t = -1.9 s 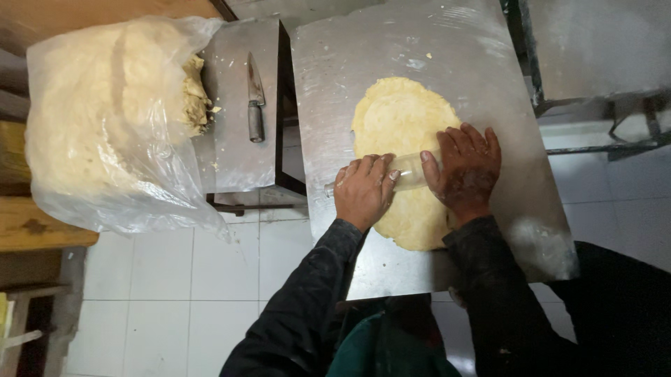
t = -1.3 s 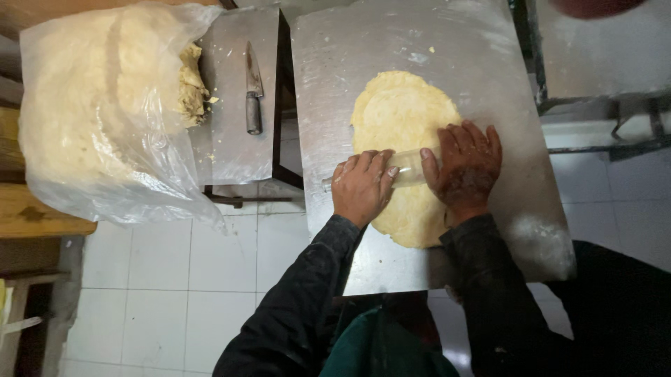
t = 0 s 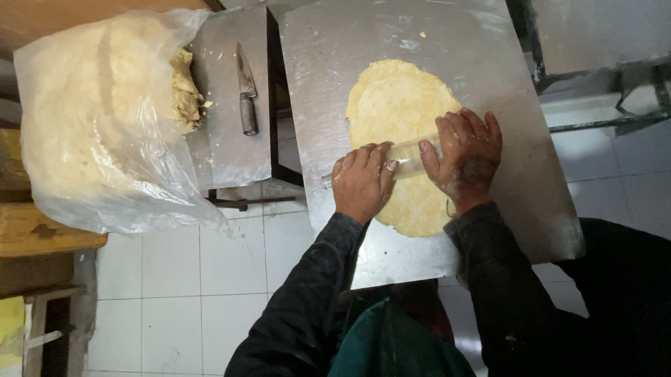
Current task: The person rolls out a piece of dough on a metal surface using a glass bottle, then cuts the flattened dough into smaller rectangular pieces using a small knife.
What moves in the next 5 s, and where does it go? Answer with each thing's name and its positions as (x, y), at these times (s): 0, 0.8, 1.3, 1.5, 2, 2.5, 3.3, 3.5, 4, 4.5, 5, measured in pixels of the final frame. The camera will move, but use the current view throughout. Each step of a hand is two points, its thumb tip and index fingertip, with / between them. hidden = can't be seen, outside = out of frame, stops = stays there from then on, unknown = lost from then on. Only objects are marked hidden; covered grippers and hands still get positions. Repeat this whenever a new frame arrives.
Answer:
clear glass bottle: (406, 159) (410, 160) (406, 157) (408, 150) (403, 163) (415, 179) (431, 227) (435, 232) (433, 187) (428, 137) (435, 198)
left hand: (395, 161)/(388, 143) (398, 164)/(392, 143) (394, 161)/(390, 141) (395, 155)/(391, 133) (389, 112)/(381, 100) (398, 135)/(375, 117) (428, 233)/(413, 198) (433, 247)/(419, 216) (422, 181)/(413, 180) (399, 100)/(396, 110) (426, 219)/(415, 196)
right hand: (424, 142)/(440, 122) (428, 143)/(444, 122) (427, 143)/(445, 124) (430, 138)/(447, 117) (399, 95)/(418, 59) (413, 132)/(431, 95) (447, 232)/(460, 194) (455, 243)/(471, 202) (449, 170)/(465, 159) (442, 76)/(458, 83) (457, 203)/(469, 170)

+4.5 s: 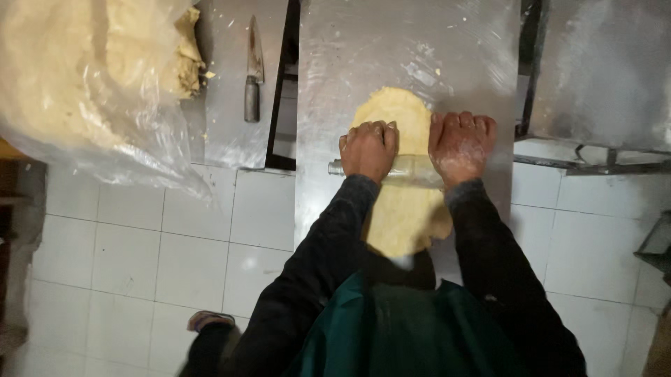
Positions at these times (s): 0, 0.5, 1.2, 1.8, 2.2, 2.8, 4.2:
clear glass bottle: (406, 171) (396, 227) (403, 163) (398, 213) (397, 171) (400, 111) (397, 96)
left hand: (390, 127)/(384, 134) (383, 241)/(379, 220) (381, 124)/(377, 128) (381, 233)/(373, 214) (382, 169)/(372, 158) (370, 77)/(365, 90) (364, 54)/(360, 64)
right hand: (435, 119)/(447, 130) (414, 239)/(433, 215) (416, 101)/(427, 106) (424, 237)/(434, 208) (415, 158)/(423, 134) (423, 42)/(437, 54) (413, 31)/(424, 37)

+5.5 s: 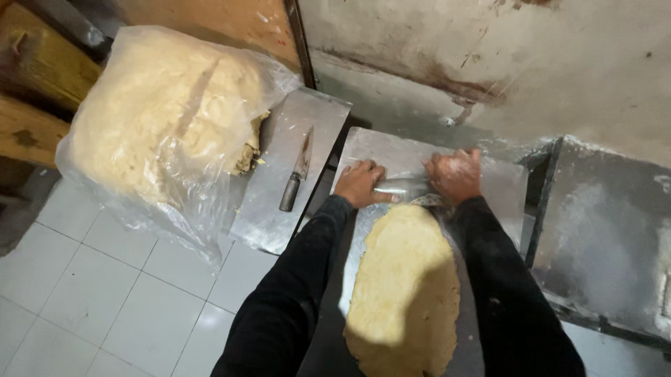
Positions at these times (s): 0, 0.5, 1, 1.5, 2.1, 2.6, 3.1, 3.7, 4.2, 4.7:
clear glass bottle: (404, 190) (398, 208) (396, 223) (390, 260) (395, 278) (395, 340) (416, 289) (420, 288) (413, 334) (414, 338)
left hand: (390, 202)/(383, 176) (389, 207)/(378, 198) (385, 190)/(376, 189) (379, 257)/(370, 242) (390, 250)/(386, 225) (391, 356)/(388, 323) (411, 311)/(406, 275) (427, 282)/(416, 270) (419, 350)/(405, 320) (405, 337)/(405, 312)
right hand: (425, 162)/(436, 165) (416, 199)/(424, 193) (412, 185)/(422, 166) (403, 264)/(429, 236) (404, 251)/(422, 224) (403, 352)/(424, 331) (436, 309)/(442, 274) (445, 270)/(454, 251) (433, 340)/(452, 320) (452, 300)/(463, 288)

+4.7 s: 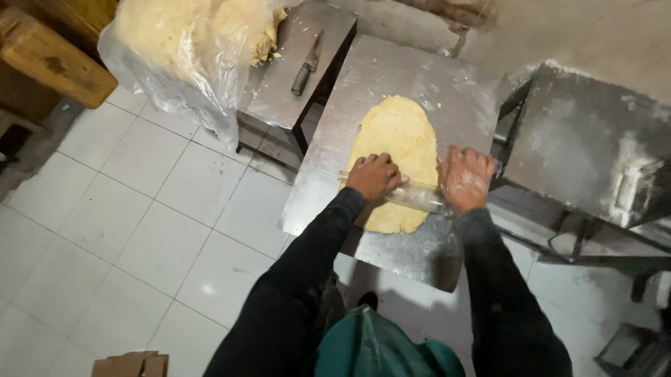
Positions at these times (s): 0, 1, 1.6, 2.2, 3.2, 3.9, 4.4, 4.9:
clear glass bottle: (404, 194) (401, 200) (385, 234) (390, 186) (358, 197) (368, 153) (362, 178) (366, 137)
left hand: (395, 189)/(397, 171) (387, 217)/(393, 187) (379, 252)/(377, 218) (402, 166)/(382, 158) (350, 196)/(348, 180) (358, 115)/(354, 125) (351, 187)/(349, 168) (351, 112)/(350, 119)
right hand: (439, 158)/(450, 150) (418, 225)/(434, 192) (396, 253)/(410, 225) (420, 149)/(430, 155) (368, 206)/(380, 186) (393, 118)/(401, 131) (370, 186)/(389, 166) (386, 118)/(391, 124)

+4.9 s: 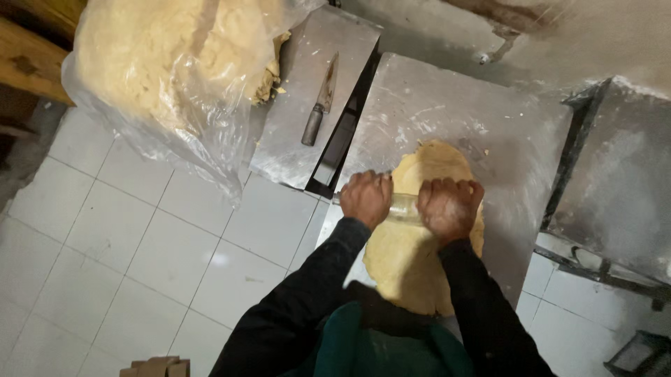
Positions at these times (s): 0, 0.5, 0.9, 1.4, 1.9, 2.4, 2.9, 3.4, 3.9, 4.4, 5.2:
clear glass bottle: (404, 207) (401, 219) (405, 213) (416, 169) (418, 193) (419, 277) (435, 256) (441, 211) (435, 253) (448, 184) (441, 183)
left hand: (386, 177)/(384, 181) (384, 208)/(377, 203) (394, 209)/(386, 192) (403, 130)/(399, 137) (404, 174)/(391, 171) (416, 281)/(403, 258) (431, 244)/(426, 234) (439, 165)/(427, 173) (418, 262)/(417, 234) (434, 151)/(426, 148) (430, 188)/(426, 166)
right hand: (428, 187)/(434, 194) (428, 211)/(435, 215) (418, 213)/(438, 196) (441, 137)/(451, 139) (443, 177)/(458, 182) (439, 295)/(457, 282) (459, 247)/(464, 246) (475, 174)/(479, 181) (446, 268)/(470, 249) (473, 149)/(479, 153) (449, 184)/(469, 163)

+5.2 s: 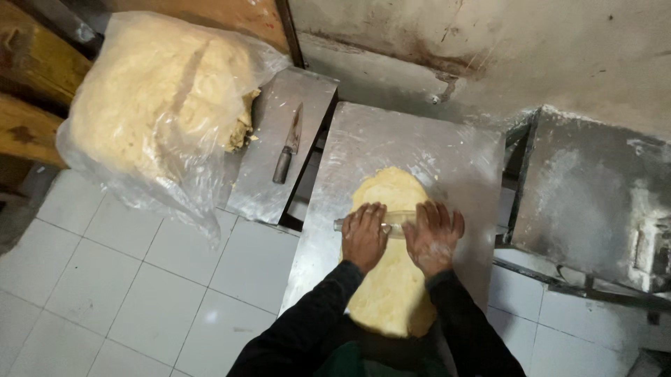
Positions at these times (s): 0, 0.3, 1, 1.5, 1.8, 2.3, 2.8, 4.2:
clear glass bottle: (397, 224) (400, 213) (399, 220) (408, 179) (409, 179) (407, 228) (407, 265) (406, 337)
left hand: (388, 229)/(382, 210) (391, 193)/(388, 188) (397, 225)/(399, 202) (405, 159)/(399, 157) (400, 158)/(394, 150) (402, 197)/(393, 190) (404, 266)/(395, 247) (397, 353)/(402, 318)
right hand: (405, 225)/(420, 205) (408, 189)/(420, 175) (410, 206)/(418, 196) (417, 161)/(421, 161) (417, 160)/(423, 150) (423, 188)/(435, 174) (432, 258)/(440, 245) (422, 357)/(437, 322)

